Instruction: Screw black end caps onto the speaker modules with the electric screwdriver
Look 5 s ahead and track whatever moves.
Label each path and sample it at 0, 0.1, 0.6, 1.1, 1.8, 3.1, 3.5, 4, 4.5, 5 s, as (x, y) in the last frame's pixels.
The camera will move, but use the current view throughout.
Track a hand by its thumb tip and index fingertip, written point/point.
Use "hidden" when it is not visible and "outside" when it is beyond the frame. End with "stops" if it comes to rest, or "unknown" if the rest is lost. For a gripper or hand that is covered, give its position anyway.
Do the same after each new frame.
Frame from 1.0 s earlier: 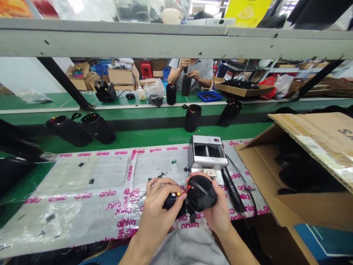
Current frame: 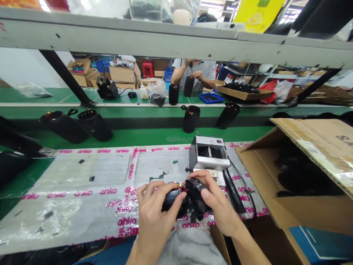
black round end cap: (197, 195) (199, 195) (202, 193) (202, 193) (202, 197) (198, 197) (198, 200) (197, 198) (199, 201) (187, 205)
left hand: (179, 189)/(179, 189) (182, 186)/(182, 186) (183, 192)/(187, 195) (184, 192)/(188, 194) (183, 192)/(185, 198) (184, 202)/(186, 193) (188, 198)/(189, 200) (181, 196)/(187, 198) (179, 195)/(183, 194) (173, 202)/(180, 198)
right hand: (201, 188)/(190, 178) (204, 187)/(191, 177) (212, 188)/(193, 175) (210, 194)/(189, 177) (205, 194)/(190, 179) (207, 201)/(185, 178) (202, 230)/(183, 181) (193, 209)/(182, 178) (195, 223)/(184, 178) (180, 251)/(178, 181)

